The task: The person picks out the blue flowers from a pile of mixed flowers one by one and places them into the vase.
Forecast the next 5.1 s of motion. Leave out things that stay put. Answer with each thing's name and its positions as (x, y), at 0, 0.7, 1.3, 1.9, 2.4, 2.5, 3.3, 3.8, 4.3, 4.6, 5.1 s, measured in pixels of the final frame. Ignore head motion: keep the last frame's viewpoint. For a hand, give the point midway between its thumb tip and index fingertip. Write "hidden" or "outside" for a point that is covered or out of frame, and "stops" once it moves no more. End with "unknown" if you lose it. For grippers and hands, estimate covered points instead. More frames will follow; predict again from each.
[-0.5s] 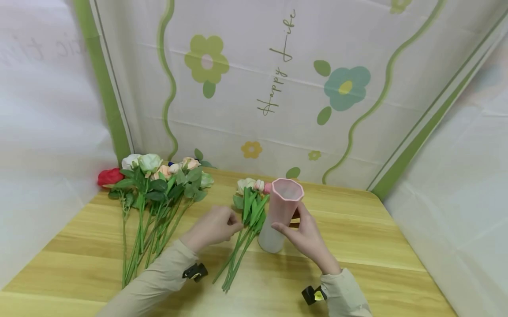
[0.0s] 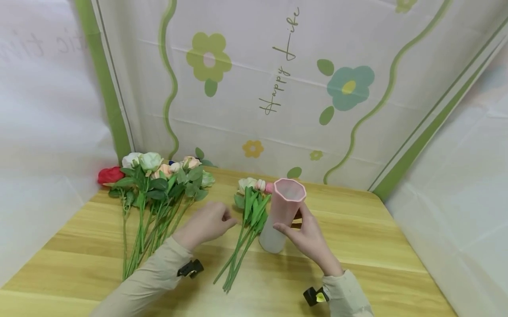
peach rose: (179, 185) (179, 185) (179, 185) (179, 185) (179, 184) (179, 184) (179, 180) (179, 177) (183, 175) (185, 174) (204, 176)
left hand: (231, 227) (161, 205) (156, 211) (159, 217) (160, 217) (160, 217) (160, 209) (160, 206) (163, 205) (169, 206) (192, 209)

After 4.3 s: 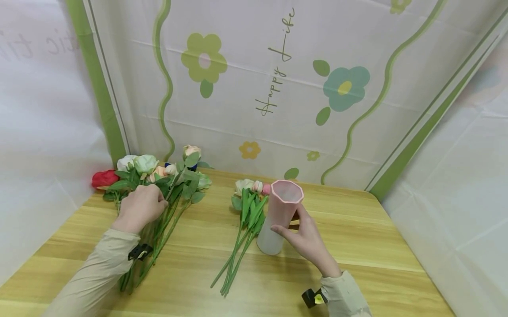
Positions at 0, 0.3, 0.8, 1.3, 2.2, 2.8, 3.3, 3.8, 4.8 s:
peach rose: (179, 177) (181, 176) (200, 178) (232, 184) (250, 190) (254, 204) (254, 206) (256, 212) (256, 214)
left hand: (158, 208) (165, 209) (189, 211) (219, 216) (238, 222) (239, 232) (238, 234) (237, 234) (199, 221)

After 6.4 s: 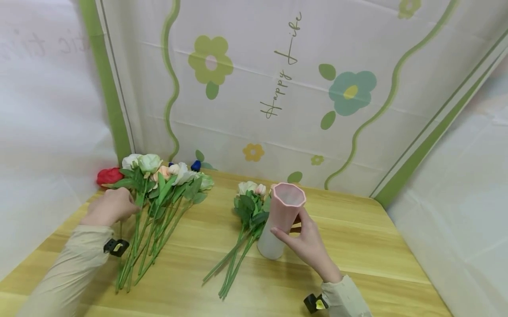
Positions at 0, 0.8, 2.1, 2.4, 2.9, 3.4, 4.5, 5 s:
pale green rose: (144, 188) (144, 188) (142, 187) (142, 187) (139, 187) (146, 178) (168, 159) (194, 159)

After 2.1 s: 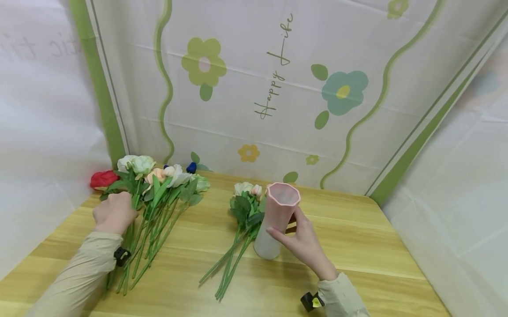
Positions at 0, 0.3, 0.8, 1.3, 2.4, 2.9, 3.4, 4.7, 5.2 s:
pale green rose: (136, 189) (137, 190) (134, 190) (140, 181) (162, 161) (188, 160) (235, 181) (251, 203) (253, 202)
left hand: (127, 214) (125, 214) (126, 216) (126, 210) (145, 201) (174, 198) (221, 215) (236, 232) (201, 216)

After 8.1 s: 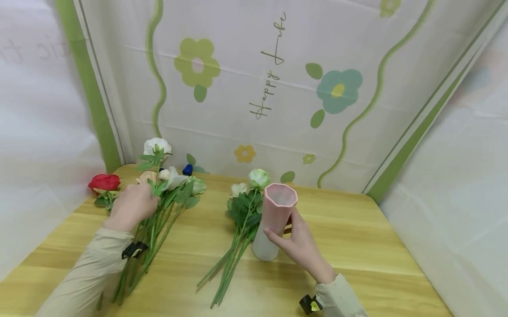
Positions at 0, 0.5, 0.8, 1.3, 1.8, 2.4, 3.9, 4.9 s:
white rose: (153, 166) (158, 161) (168, 159) (187, 146) (215, 156) (248, 189) (254, 221) (254, 221)
left hand: (149, 203) (151, 203) (159, 203) (182, 198) (204, 209) (228, 238) (202, 231) (162, 233)

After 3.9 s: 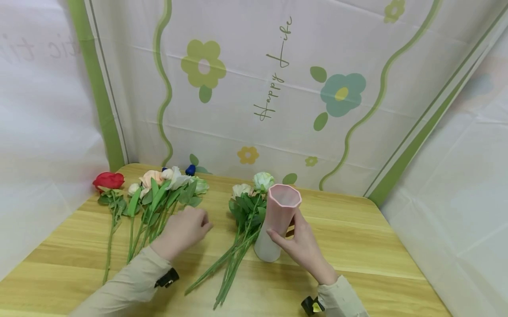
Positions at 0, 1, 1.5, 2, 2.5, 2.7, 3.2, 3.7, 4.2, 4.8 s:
pale green rose: (189, 202) (189, 202) (191, 201) (194, 200) (195, 188) (196, 185) (202, 180) (206, 179) (216, 173) (236, 179)
left hand: (206, 230) (165, 232) (167, 231) (169, 228) (174, 219) (176, 218) (182, 217) (185, 218) (194, 217) (219, 229)

